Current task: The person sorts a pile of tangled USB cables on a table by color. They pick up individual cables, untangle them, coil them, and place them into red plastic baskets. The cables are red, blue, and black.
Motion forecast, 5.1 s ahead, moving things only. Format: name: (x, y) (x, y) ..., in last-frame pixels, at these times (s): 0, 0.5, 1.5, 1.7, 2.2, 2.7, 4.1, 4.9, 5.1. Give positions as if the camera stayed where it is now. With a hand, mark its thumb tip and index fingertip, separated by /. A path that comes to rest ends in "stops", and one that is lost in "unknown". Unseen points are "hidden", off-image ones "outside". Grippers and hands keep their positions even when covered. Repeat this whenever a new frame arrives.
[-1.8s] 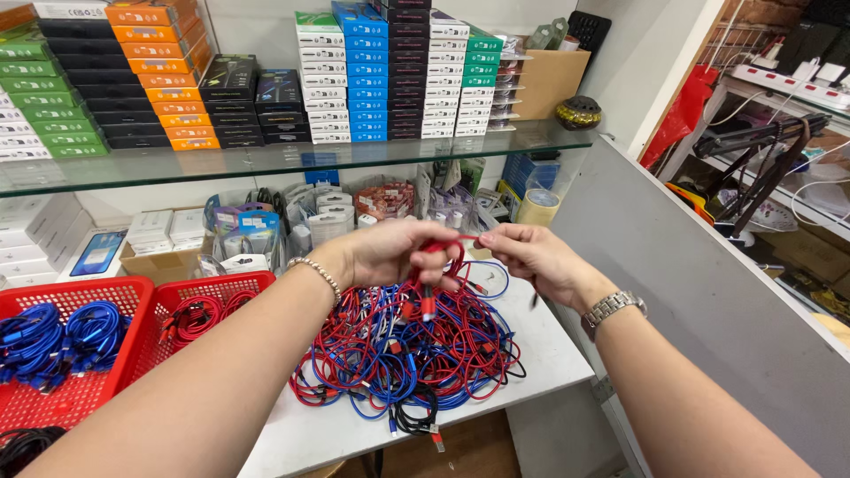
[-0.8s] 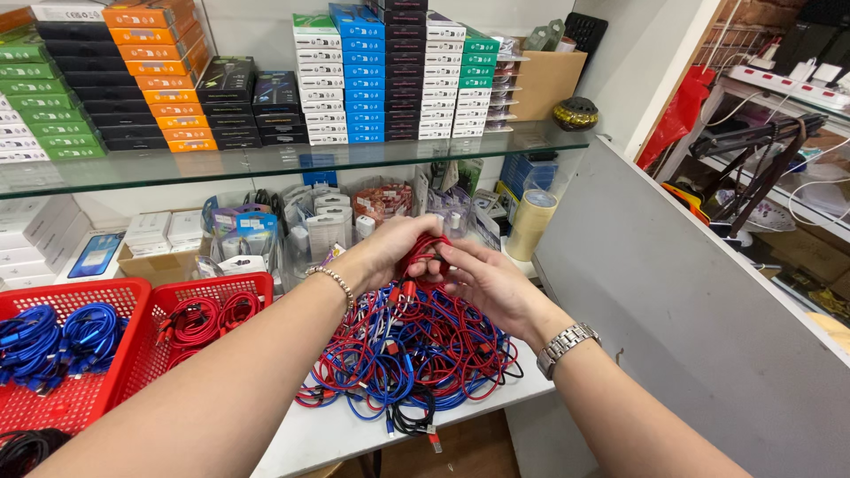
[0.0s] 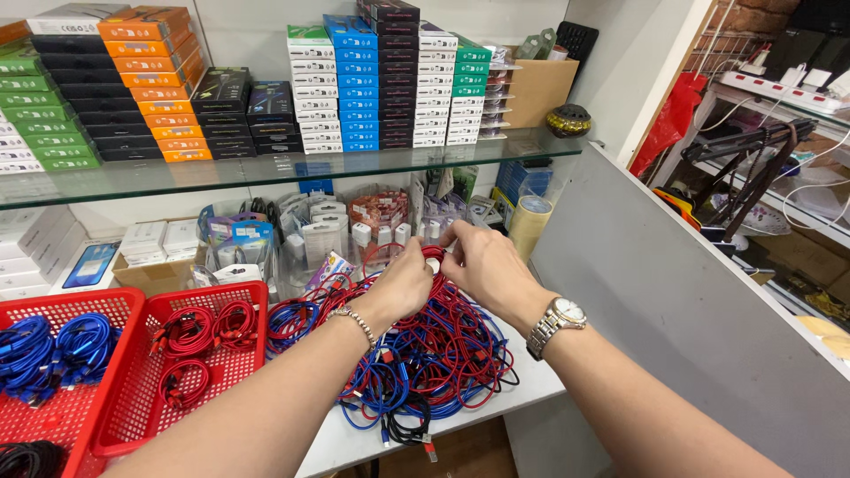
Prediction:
red USB cable: (433, 260) (432, 261) (191, 352) (195, 363) (202, 369) (190, 367) stops
red USB cable: hidden hidden hidden hidden hidden hidden (401, 239) (398, 229) (421, 203)
left hand: (426, 265)/(419, 243) (426, 258)/(424, 233) (153, 351)/(147, 336) (151, 363)/(153, 349) (165, 356)/(167, 356) (292, 282)/(288, 284) (361, 264)/(369, 268) (355, 315)/(352, 295) (346, 281)/(341, 278)
right hand: (448, 257)/(449, 246) (439, 265)/(443, 254) (214, 343)/(212, 330) (215, 352)/(210, 341) (198, 357)/(205, 349) (332, 275)/(333, 281) (401, 288)/(412, 293) (433, 180)/(427, 201) (475, 173)/(463, 181)

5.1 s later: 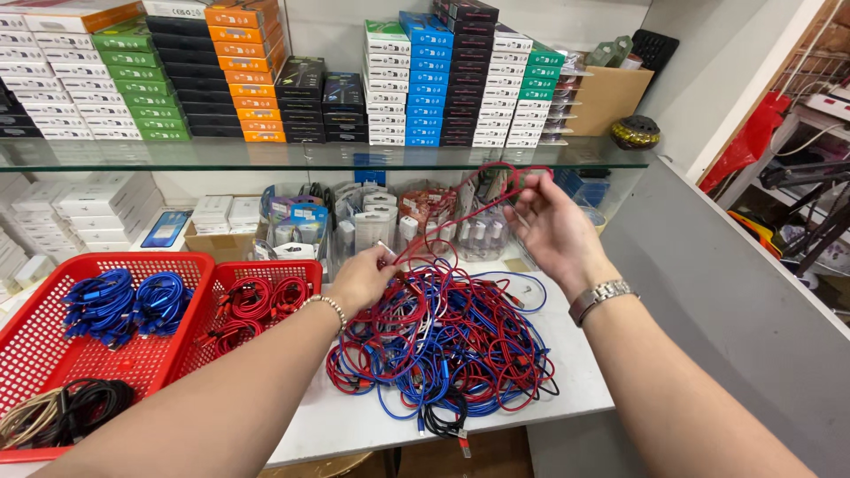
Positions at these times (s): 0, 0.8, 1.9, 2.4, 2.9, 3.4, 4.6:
red USB cable: (478, 202) (513, 232) (380, 267) (401, 327) (298, 253) (397, 293) (430, 262)
left hand: (394, 270)/(388, 266) (354, 254)/(351, 238) (340, 242)/(353, 242) (435, 271)/(438, 278) (255, 211)/(258, 216) (409, 230)/(414, 237) (423, 232)/(435, 248)
right hand: (539, 177)/(526, 184) (549, 182)/(538, 188) (527, 254)/(515, 260) (449, 295)/(421, 314) (545, 251)/(541, 252) (559, 363)/(580, 371) (473, 249)/(471, 261)

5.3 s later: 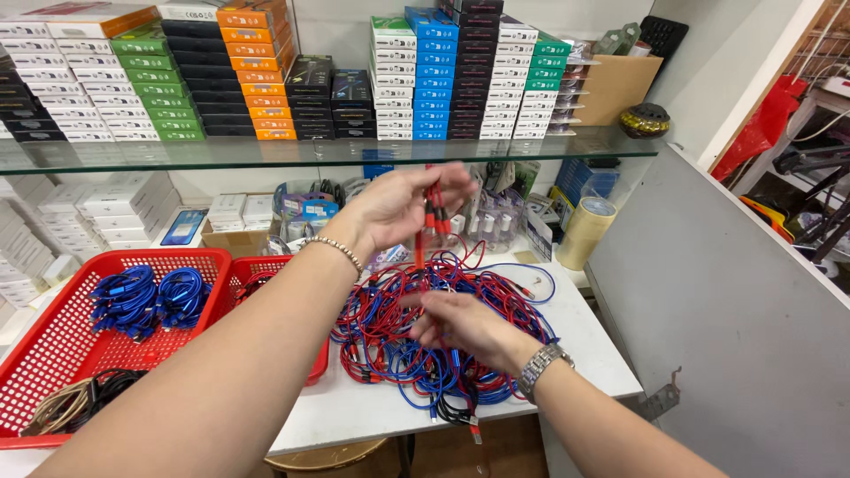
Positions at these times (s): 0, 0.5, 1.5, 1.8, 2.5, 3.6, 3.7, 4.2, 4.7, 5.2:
red USB cable: (432, 223) (443, 239) (418, 254) (415, 272) (417, 256) (424, 262) (437, 238) (427, 277) (410, 228) (422, 254)
left hand: (437, 168)/(460, 174) (433, 204)/(449, 215) (418, 206)/(435, 214) (414, 259)/(409, 282) (434, 247)/(422, 259) (423, 227)/(425, 255) (423, 195)/(432, 211) (445, 259)/(430, 293) (389, 186)/(398, 195) (424, 227)/(436, 249)
right hand: (427, 297)/(405, 304) (501, 279)/(494, 293) (427, 303)/(410, 319) (445, 269)/(440, 287) (433, 293)/(415, 312) (505, 248)/(501, 259) (489, 260)/(481, 271) (456, 268)/(448, 279) (436, 288)/(434, 285) (433, 239)/(433, 240)

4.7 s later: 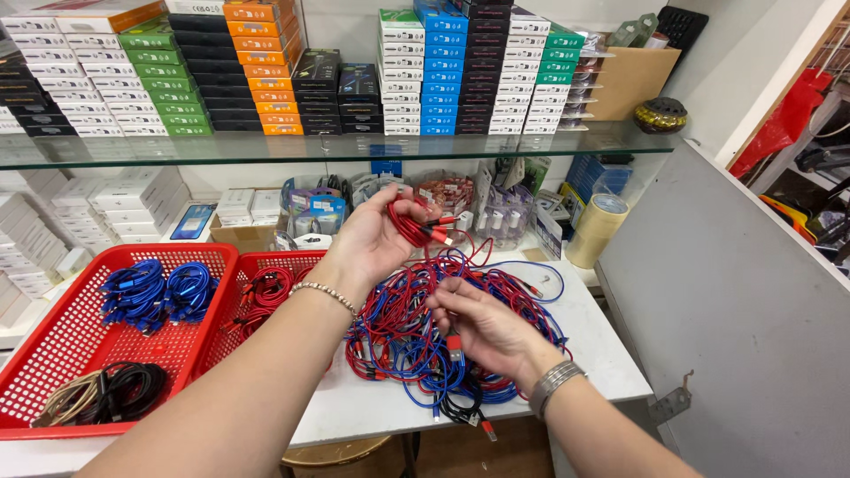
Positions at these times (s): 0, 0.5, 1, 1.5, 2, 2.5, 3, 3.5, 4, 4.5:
red USB cable: (418, 228) (430, 254) (453, 257) (424, 271) (399, 280) (306, 272) (301, 271) (305, 267) (308, 279) (308, 279)
left hand: (398, 184)/(407, 194) (432, 226)/(444, 249) (450, 252)/(447, 242) (417, 269)/(406, 258) (398, 271)/(397, 262) (305, 267)/(304, 265) (295, 277)/(286, 276) (299, 263)/(285, 257) (404, 232)/(404, 232) (425, 311)/(409, 312)
right hand: (444, 289)/(441, 286) (441, 240)/(441, 241) (470, 235)/(467, 241) (445, 261)/(454, 254) (403, 283)/(406, 271) (330, 259)/(325, 263) (313, 261)/(313, 253) (308, 260)/(314, 252) (455, 265)/(457, 262) (448, 299)/(454, 311)

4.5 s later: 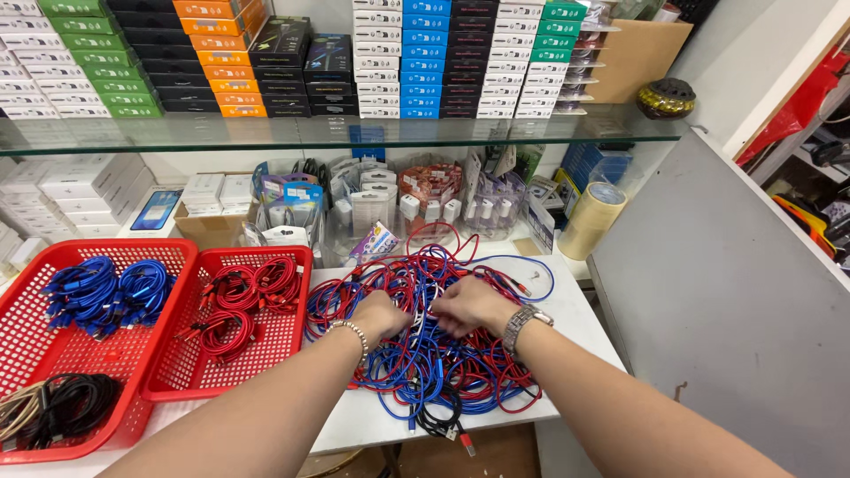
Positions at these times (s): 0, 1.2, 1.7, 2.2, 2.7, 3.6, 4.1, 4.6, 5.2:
red USB cable: hidden (449, 216) (559, 211) (580, 233) (558, 242) (495, 227) (430, 239) (468, 253) (409, 222)
left hand: (410, 315)/(394, 315) (375, 248)/(388, 251) (388, 307)/(387, 306) (536, 225)/(538, 232) (524, 206)/(542, 216) (455, 209)/(478, 216) (367, 198)/(380, 201) (428, 257)/(437, 280) (387, 168)/(413, 178)
right hand: (434, 305)/(440, 317) (498, 180)/(484, 203) (596, 151)/(592, 175) (589, 184)/(579, 219) (521, 286)/(500, 289) (509, 285)/(496, 282) (563, 343)/(573, 371) (525, 245)/(509, 260) (474, 269)/(470, 278)

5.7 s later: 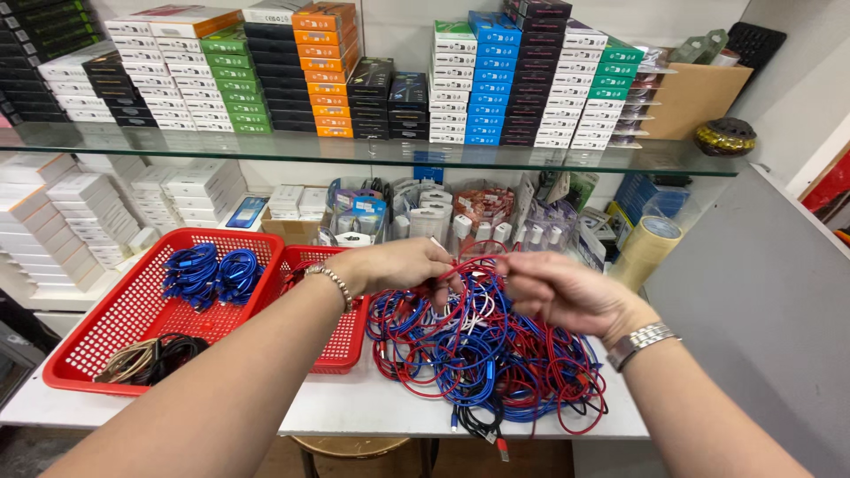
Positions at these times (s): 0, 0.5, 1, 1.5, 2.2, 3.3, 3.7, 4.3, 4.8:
red USB cable: (458, 270) (455, 246) (460, 273) (443, 243) (455, 235) (453, 296) (473, 231) (469, 280) (493, 279)
left hand: (455, 267)/(455, 291) (463, 208)/(478, 222) (463, 253)/(469, 284) (452, 246)/(443, 254) (468, 210)/(479, 221) (465, 281)/(454, 312) (463, 192)/(477, 200) (486, 241)/(473, 270) (492, 276)/(495, 282)
right hand: (514, 255)/(502, 273) (445, 307)/(424, 326) (536, 227)/(526, 239) (457, 298)/(448, 322) (462, 304)/(444, 319) (500, 290)/(485, 306) (488, 281)/(468, 290) (495, 259)/(490, 262) (513, 256)/(512, 262)

